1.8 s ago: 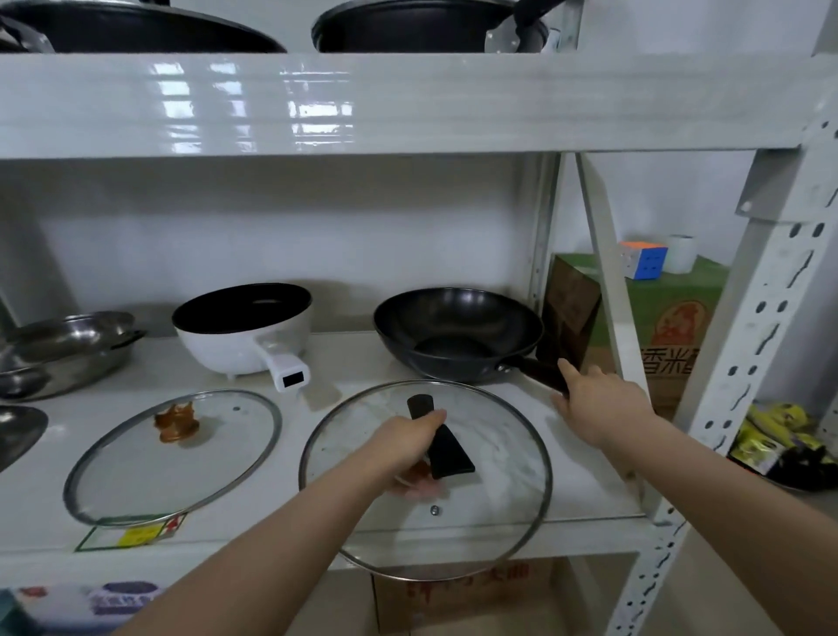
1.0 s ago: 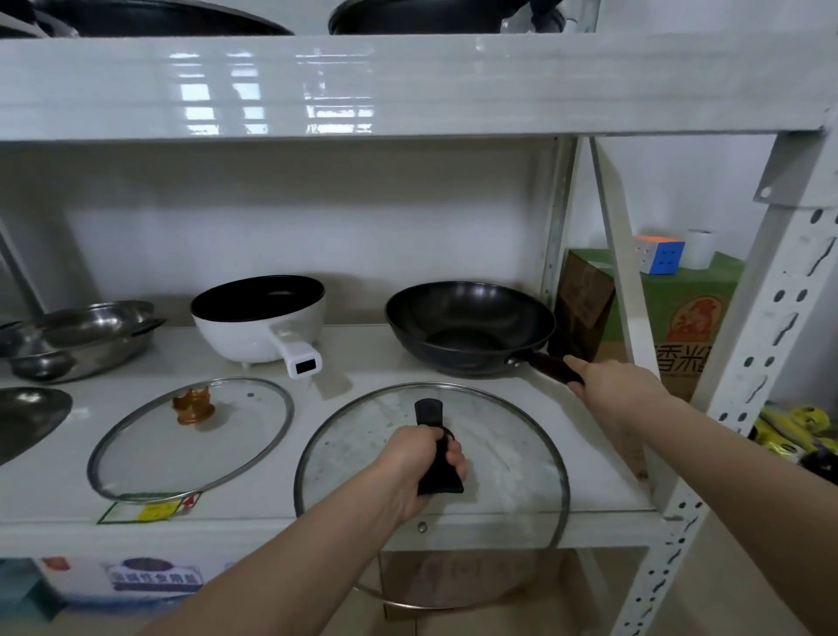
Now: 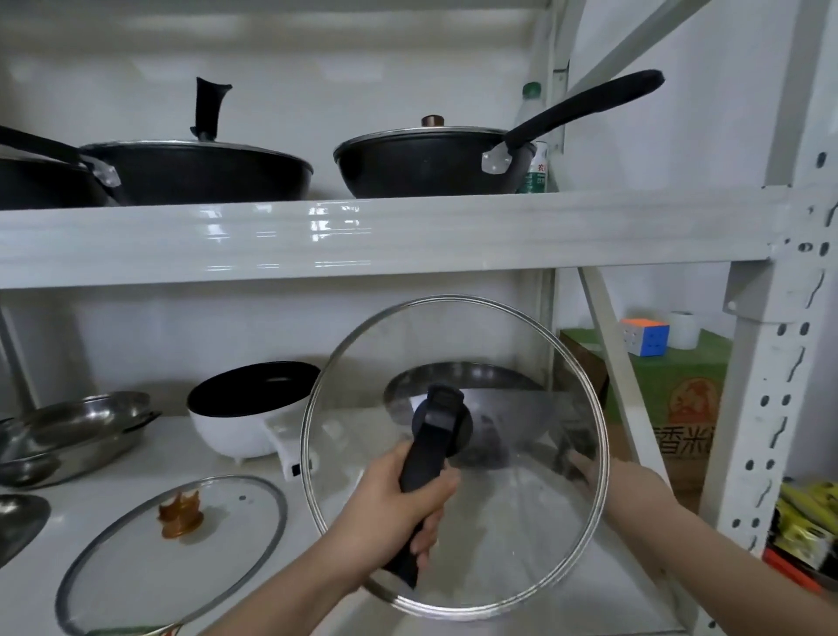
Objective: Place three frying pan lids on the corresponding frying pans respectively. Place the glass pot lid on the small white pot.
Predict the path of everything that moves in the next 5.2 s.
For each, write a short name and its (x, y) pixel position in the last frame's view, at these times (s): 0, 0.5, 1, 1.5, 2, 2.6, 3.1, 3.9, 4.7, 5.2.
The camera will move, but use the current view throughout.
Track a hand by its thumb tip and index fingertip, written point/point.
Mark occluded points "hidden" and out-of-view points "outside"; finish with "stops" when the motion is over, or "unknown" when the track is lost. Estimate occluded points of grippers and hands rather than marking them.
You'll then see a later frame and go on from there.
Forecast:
large glass lid with black handle: (454, 454) (457, 366) (479, 383) (477, 400) stops
left hand: (454, 479)/(442, 476) (457, 362)/(457, 366) (469, 358)/(461, 355) (466, 372)/(459, 367) (465, 374)/(461, 371) (471, 374)/(464, 374) (473, 374)/(462, 375) (395, 404)/(389, 379) (103, 582)/(125, 510) (132, 488)/(151, 434)
right hand: (584, 477)/(563, 453) (569, 466)/(555, 433) (571, 469)/(558, 437) (571, 470)/(558, 435) (569, 467)/(557, 433) (569, 469)/(556, 434) (570, 468)/(558, 433) (510, 458)/(508, 399) (369, 565)/(355, 491) (233, 456)/(240, 401)

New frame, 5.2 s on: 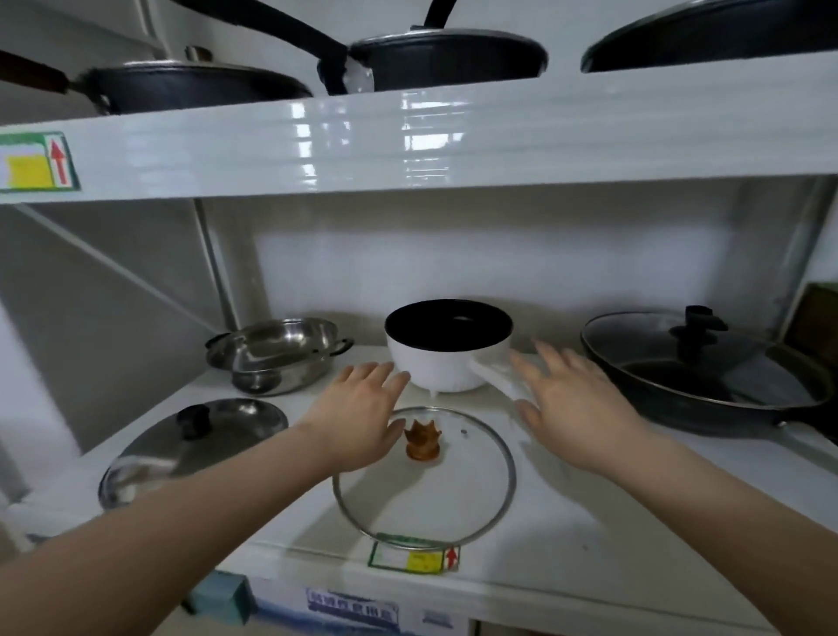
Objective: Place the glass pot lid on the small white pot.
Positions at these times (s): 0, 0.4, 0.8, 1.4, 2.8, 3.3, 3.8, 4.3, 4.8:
glass lid with gold crown knob: (424, 473) (424, 473) (430, 478) (370, 415) (447, 325) stops
left hand: (410, 413)/(410, 363) (435, 441)/(432, 396) (436, 451)/(436, 424) (382, 404)/(390, 357) (450, 299)/(448, 294) (455, 299)/(452, 294) (455, 301)/(453, 293) (458, 298)/(448, 284) (435, 310)/(429, 293)
right hand: (514, 395)/(507, 338) (505, 405)/(500, 358) (517, 403)/(505, 366) (513, 399)/(503, 360) (511, 392)/(498, 355) (510, 393)/(499, 356) (510, 393)/(499, 357) (511, 394)/(501, 358) (511, 396)/(502, 364)

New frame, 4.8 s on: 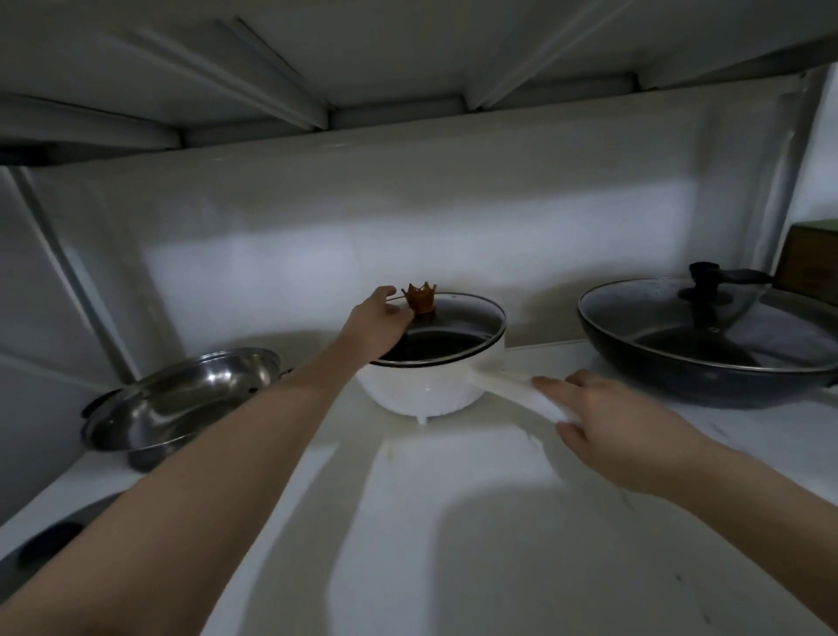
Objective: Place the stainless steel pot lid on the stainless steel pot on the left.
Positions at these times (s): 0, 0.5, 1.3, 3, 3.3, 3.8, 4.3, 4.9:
stainless steel lid with black knob: (39, 551) (39, 551) (39, 551) (113, 552) (195, 393) (184, 393) (171, 408) (176, 408)
left hand: (409, 311)/(395, 291) (325, 470)/(321, 390) outside/(6, 533) (86, 417)/(96, 410) (83, 417)/(102, 405) (89, 420)/(99, 411) stops
right hand: (549, 413)/(523, 370) (441, 444)/(422, 361) (218, 509)/(205, 422) (50, 472)/(114, 445) (136, 330)/(189, 322) (155, 340)/(190, 334) (146, 359)/(178, 355) (150, 361)/(184, 357)

